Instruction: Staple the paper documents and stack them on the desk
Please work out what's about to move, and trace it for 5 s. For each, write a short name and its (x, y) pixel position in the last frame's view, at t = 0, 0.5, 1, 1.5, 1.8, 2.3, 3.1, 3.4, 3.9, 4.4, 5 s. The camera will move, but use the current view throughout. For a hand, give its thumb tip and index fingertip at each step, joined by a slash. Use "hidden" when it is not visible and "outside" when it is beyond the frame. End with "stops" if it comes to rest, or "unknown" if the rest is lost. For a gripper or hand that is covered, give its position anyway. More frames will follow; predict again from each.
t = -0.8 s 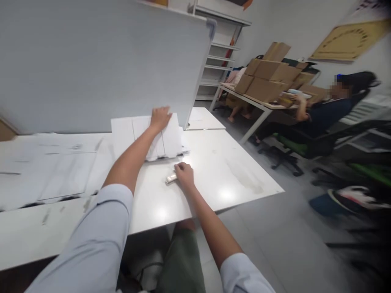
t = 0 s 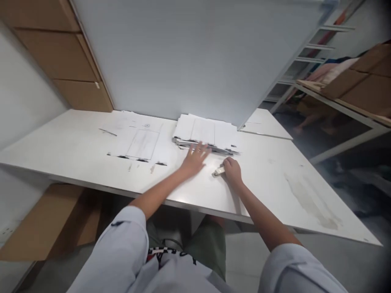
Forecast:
paper document with boxed form: (140, 144) (138, 167) (172, 177) (165, 177) (172, 185) (171, 184) (186, 186) (188, 195) (172, 198) (175, 192) (168, 177)
paper document with round seal: (133, 123) (133, 123) (133, 123) (134, 142) (131, 210) (134, 195) (150, 206) (147, 198) (135, 131) (132, 125) (132, 125)
left hand: (202, 162)/(207, 149) (150, 187)/(147, 174) (153, 159)/(153, 148) (150, 162)/(154, 161) (176, 206)/(179, 204) (174, 217)/(185, 202) (185, 235)/(200, 244) (172, 215)/(185, 223) (154, 145)/(163, 144) (150, 155)/(150, 147) (170, 200)/(186, 190)
right hand: (226, 161)/(224, 166) (227, 164)/(224, 165) (172, 216)/(171, 192) (175, 209)/(171, 195) (182, 199)/(181, 203) (196, 198)/(188, 198) (195, 212)/(195, 215) (202, 213)/(202, 210) (203, 219)/(203, 208) (205, 217)/(203, 207) (208, 190)/(206, 183)

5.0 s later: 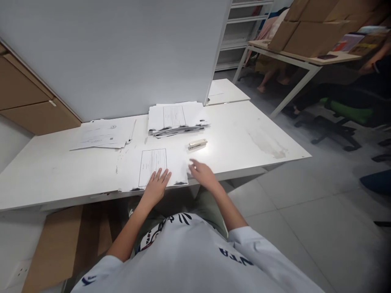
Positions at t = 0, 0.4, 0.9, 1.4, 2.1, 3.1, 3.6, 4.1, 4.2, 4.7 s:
cream stapler: (197, 145) (196, 147) (191, 145) (189, 145) (191, 148) (193, 152) (199, 148) stops
paper document with boxed form: (153, 168) (163, 166) (162, 164) (139, 120) (174, 119) stops
paper document with round seal: (103, 135) (103, 135) (103, 135) (103, 135) (99, 140) (128, 174) (160, 181) (181, 186) (179, 184) (163, 181)
left hand: (161, 186)/(172, 173) (174, 181)/(181, 170) (178, 181)/(183, 169) (150, 121)/(149, 109) (129, 136)/(118, 130) (161, 194)/(156, 183) (177, 203)/(181, 198) (189, 202)/(198, 199) (185, 202)/(193, 198) (179, 196)/(187, 189)
right hand: (188, 166)/(185, 161) (199, 151)/(191, 143) (195, 150)/(188, 146) (192, 148)/(188, 139) (194, 150)/(191, 143) (195, 152)/(194, 145) (208, 192)/(202, 192) (214, 181)/(213, 175) (213, 181)/(212, 174) (194, 173)/(193, 163)

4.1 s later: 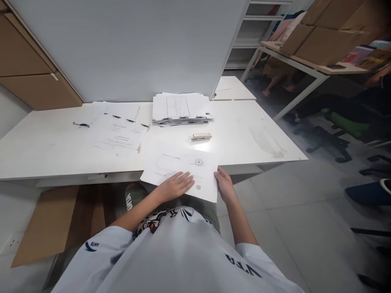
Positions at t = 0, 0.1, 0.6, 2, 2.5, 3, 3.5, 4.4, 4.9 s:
cream stapler: (202, 138) (202, 138) (202, 138) (198, 133) (198, 132) (196, 133) (195, 132) (197, 137) (199, 138)
paper document with round seal: (180, 171) (178, 170) (163, 165) (165, 161) (127, 83) (173, 104) (178, 107) stops
text document with black edge marks: (116, 123) (116, 123) (116, 123) (116, 123) (116, 123) (116, 123) (116, 123) (111, 127) (123, 153)
small printed letterhead sheet: (120, 138) (120, 138) (120, 138) (120, 138) (120, 138) (120, 138) (120, 138) (118, 141) (145, 156)
left hand: (186, 188)/(195, 185) (182, 187)/(190, 185) (176, 182)/(185, 176) (179, 160)/(180, 161) (145, 111)/(142, 110) (187, 113)/(187, 105) (189, 131)/(195, 123) (130, 160)/(122, 152) (156, 176)/(157, 165)
right hand: (212, 171)/(212, 166) (211, 170)/(210, 164) (193, 161)/(193, 152) (201, 137)/(199, 129) (197, 136)/(202, 125) (196, 134)/(200, 124) (195, 132)/(197, 126) (197, 139)/(199, 134) (198, 139)/(202, 129)

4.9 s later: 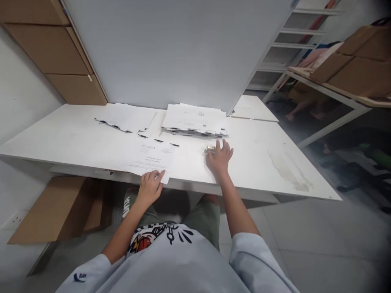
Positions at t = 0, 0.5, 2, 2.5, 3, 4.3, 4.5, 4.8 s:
text document with black edge marks: (131, 152) (143, 161) (165, 192) (156, 193) (150, 184) (146, 184) (145, 187) (145, 188)
small printed letterhead sheet: (152, 160) (165, 173) (196, 175) (184, 175) (178, 180) (121, 104) (133, 120) (139, 124)
left hand: (159, 182)/(162, 171) (167, 197)/(176, 197) unknown
right hand: (209, 152)/(215, 142) (186, 186)/(185, 188) (215, 183)/(209, 187) (204, 179)/(201, 184) (196, 175)/(195, 181) (142, 120)/(143, 123) (146, 127)/(146, 129) (165, 138)/(169, 131)

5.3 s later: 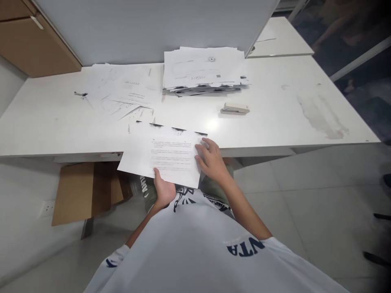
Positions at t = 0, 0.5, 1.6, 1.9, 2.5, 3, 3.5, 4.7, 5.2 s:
cream stapler: (235, 109) (235, 109) (225, 107) (215, 119) (216, 118) (214, 119) (214, 119) (211, 113) (214, 115)
text document with black edge marks: (164, 154) (174, 143) (172, 143) (176, 131) (182, 129) (187, 128) (171, 142) (202, 59) (206, 63)
left hand: (154, 167)/(157, 158) (161, 154)/(163, 147) (188, 151)/(175, 144) (196, 141)/(183, 131) (203, 138)/(202, 144) (202, 140)/(202, 146) (190, 146)/(189, 158) (211, 71)/(214, 75) (195, 84)/(192, 89)
right hand: (196, 155)/(195, 146) (205, 159)/(197, 155) (223, 114)/(224, 102) (222, 119)/(215, 115) (222, 119)/(216, 119) (220, 122)/(214, 123) (220, 120)/(218, 113) (213, 114)/(214, 111) (215, 115)/(216, 114)

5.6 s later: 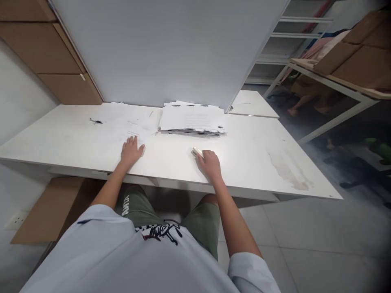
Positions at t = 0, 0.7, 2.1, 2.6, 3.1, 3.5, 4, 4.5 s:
small printed letterhead sheet: (134, 130) (140, 167) (145, 168) (159, 166) (164, 164) (163, 163) (163, 165) (153, 161)
paper sheet with round seal: (122, 137) (156, 161) (164, 164) (174, 162) (178, 159) (176, 157) (176, 158) (167, 156)
left hand: (142, 145)/(134, 136) (146, 180)/(150, 177) (148, 183)/(162, 171) (171, 182)/(178, 170) (172, 181)/(185, 169) (173, 180)/(184, 168) (189, 185)/(198, 172) (169, 175)/(180, 168)

